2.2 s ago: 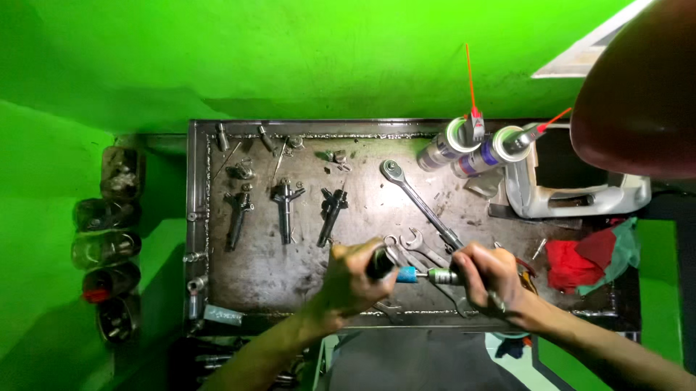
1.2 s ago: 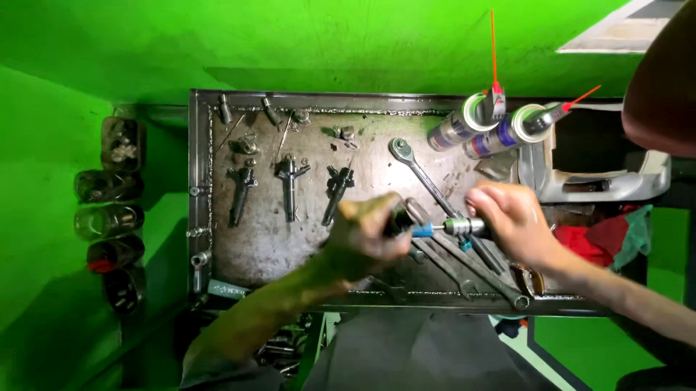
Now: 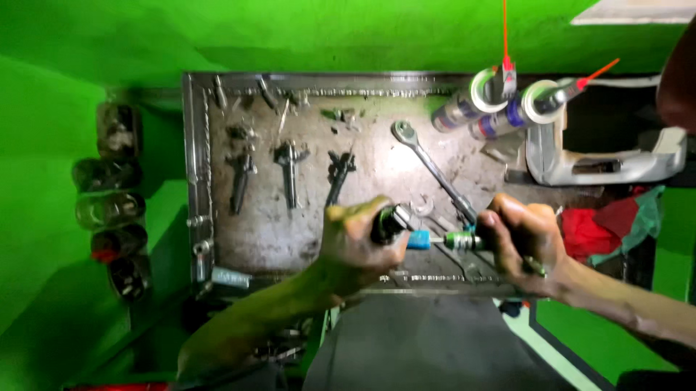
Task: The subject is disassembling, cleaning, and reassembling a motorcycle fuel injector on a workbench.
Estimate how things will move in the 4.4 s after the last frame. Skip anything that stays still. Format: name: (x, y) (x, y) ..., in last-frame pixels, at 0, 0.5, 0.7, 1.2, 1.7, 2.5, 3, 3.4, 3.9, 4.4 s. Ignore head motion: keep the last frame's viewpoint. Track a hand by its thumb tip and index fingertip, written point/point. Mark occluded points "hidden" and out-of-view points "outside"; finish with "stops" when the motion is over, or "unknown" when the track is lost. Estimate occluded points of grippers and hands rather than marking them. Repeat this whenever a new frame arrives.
fuel injector: (386, 225) (376, 222) (348, 200) (365, 231) (375, 227) (387, 215) (370, 253) (371, 243) (372, 245) (390, 213)
metal T-handle tap wrench: (474, 241) (468, 213) (443, 217) (439, 232) (442, 247) (443, 234) (446, 244) stops
small blue sleeve: (419, 240) (414, 213) (383, 216) (395, 226) (399, 239) (406, 227) (407, 243) (408, 236) stops
left hand: (397, 221)/(387, 234) (361, 223)/(357, 232) (390, 205)/(365, 213) (386, 223)/(373, 225) (400, 232)/(386, 235) (402, 230)/(397, 222) (412, 235)/(400, 238) (412, 230)/(397, 228) (408, 233)/(399, 231) (406, 229)/(397, 223)
right hand: (486, 212)/(487, 240) (460, 198)/(479, 211) (448, 237)/(439, 205) (444, 211)/(440, 222) (448, 238)/(437, 238) (451, 230)/(438, 224) (460, 239)/(448, 230) (456, 238)/(449, 232) (460, 236)/(449, 228) (460, 234)/(454, 225)

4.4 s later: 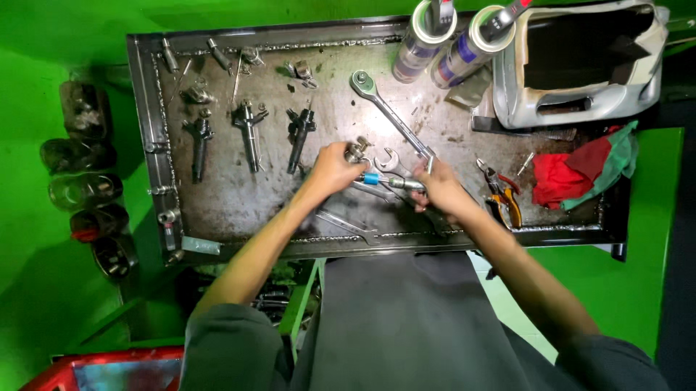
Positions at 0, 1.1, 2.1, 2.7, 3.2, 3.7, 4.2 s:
fuel injector: (351, 161) (319, 180) (350, 180) (322, 181) (323, 178) stops
metal T-handle tap wrench: (407, 184) (460, 171) (458, 141) stops
small blue sleeve: (371, 178) (346, 160) hidden hidden (355, 169) (355, 171) hidden
left hand: (368, 175)/(360, 170) (345, 150)/(336, 160) (371, 166)/(364, 158) (344, 162)/(337, 147) (343, 158)/(339, 147) (350, 161)/(345, 150) (347, 157)/(343, 152)
right hand: (421, 174)/(416, 166) (465, 161)/(463, 154) (378, 169)/(389, 187) (348, 167)/(351, 172) (345, 167)/(345, 166) (355, 161)/(356, 172) (352, 166)/(355, 177)

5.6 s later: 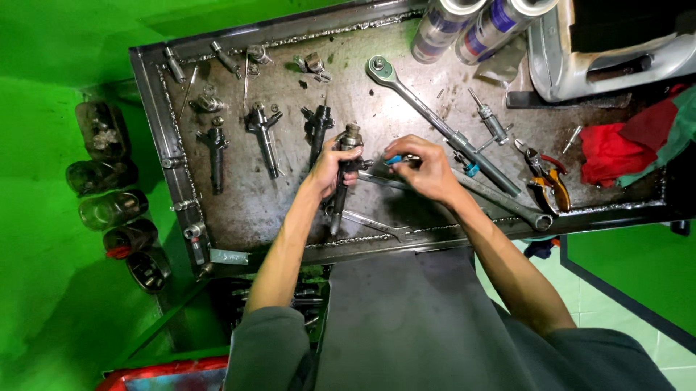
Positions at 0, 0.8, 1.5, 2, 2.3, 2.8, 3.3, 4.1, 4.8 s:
fuel injector: (345, 176) (350, 168) (370, 167) (368, 158) (367, 158) (370, 160) (378, 177) (377, 176) (392, 125)
small blue sleeve: (394, 160) (437, 143) (438, 133) stops
left hand: (364, 148)/(360, 143) (364, 155)/(373, 152) (386, 141)/(391, 138) (383, 131)/(389, 140) (382, 135)/(387, 139) (380, 136)/(387, 142) (380, 159)/(389, 149) (385, 164)/(377, 142) (343, 153)/(332, 159)
right hand: (393, 165)/(389, 154) (436, 153)/(436, 139) (384, 166)/(388, 156) (384, 154)/(388, 145) (380, 154)/(385, 144) (382, 150)/(386, 144) (408, 169)/(401, 163) (404, 165)/(397, 158) (398, 148)/(401, 141)

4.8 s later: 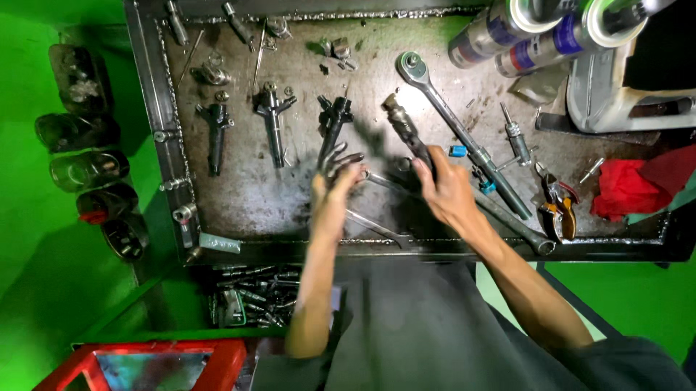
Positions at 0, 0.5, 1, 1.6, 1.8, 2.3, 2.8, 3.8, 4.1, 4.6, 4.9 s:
fuel injector: (413, 139) (401, 150) (382, 186) (363, 212) (364, 208) (364, 193) (370, 196) (383, 203) stops
puller tool with teal knob: (485, 184) (485, 184) (485, 184) (485, 184) (485, 184) (485, 184) (492, 192) (452, 237) (459, 219) (449, 222) (452, 207)
left hand: (363, 169)/(346, 168) (360, 182)/(362, 181) (399, 161)/(386, 162) (392, 232)/(389, 208) (384, 221)/(387, 205) (382, 203)/(388, 192) (377, 185)/(393, 192) (428, 224)/(407, 190) (423, 227)/(401, 192) (422, 209)/(408, 198) (423, 220)/(409, 186)
right hand: (416, 165)/(420, 157) (411, 172)/(414, 165) (392, 206)/(394, 187) (406, 240)/(413, 221) (394, 229)/(398, 219) (400, 202)/(402, 192) (483, 196)/(492, 178) (442, 240)/(453, 232) (449, 230)/(469, 219) (446, 232)/(470, 224) (451, 223)/(470, 211)

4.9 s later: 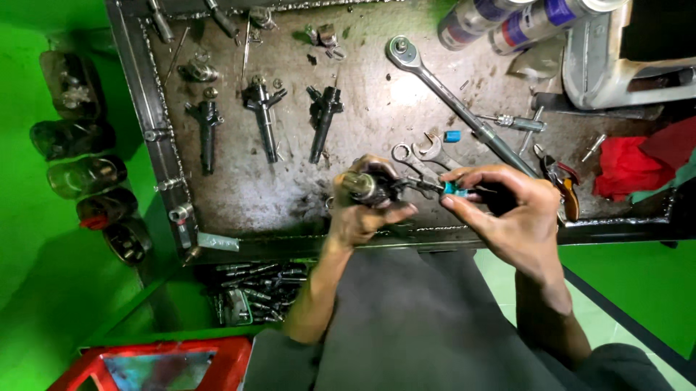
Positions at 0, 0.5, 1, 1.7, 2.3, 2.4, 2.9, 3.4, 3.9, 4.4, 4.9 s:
puller tool with teal knob: (444, 189) (448, 184) (436, 186) (437, 181) (443, 184) (443, 180) (444, 183) (446, 181) (448, 181) (452, 186) (453, 175)
left hand: (415, 205)/(401, 170) (400, 196)/(386, 179) (407, 203)/(404, 180) (413, 194)/(409, 179) (414, 197)/(408, 182) (410, 196)/(406, 181) (414, 199)/(408, 178) (417, 200)/(413, 180) stops
right hand: (444, 206)/(463, 193) (450, 193)/(468, 181) (443, 208)/(443, 180) (439, 191)/(448, 169) (446, 194)/(445, 157) (451, 195)/(449, 163) (451, 197)/(466, 171) (451, 200)/(459, 155) (452, 194)/(471, 175) (450, 193)/(476, 194) (456, 185)/(462, 166)

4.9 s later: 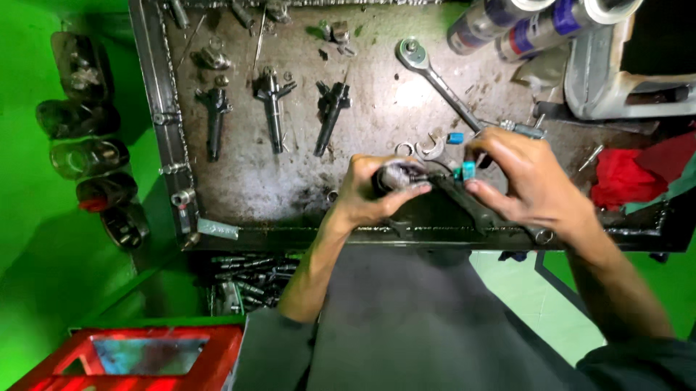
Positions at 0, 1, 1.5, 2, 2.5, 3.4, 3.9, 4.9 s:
fuel injector: (391, 178) (412, 169) (406, 160) (404, 155) (389, 140) (408, 162) (394, 156) (380, 133)
puller tool with teal knob: (460, 173) (446, 148) (434, 141) (438, 151) (435, 150) (437, 143) (438, 153) (434, 136)
left hand: (427, 193)/(424, 177) (410, 175)/(421, 159) (408, 170)/(406, 160) (417, 166)/(402, 158) (424, 159)/(404, 151) (412, 170)/(406, 162) (422, 167)/(409, 157) (410, 151)/(400, 136)
right hand: (462, 182)/(469, 165) (453, 134)/(467, 164) (441, 133)/(446, 147) (449, 131)/(454, 153) (454, 128)/(453, 153) (443, 133)/(453, 157) (452, 130)/(464, 161) (431, 128)/(438, 135)

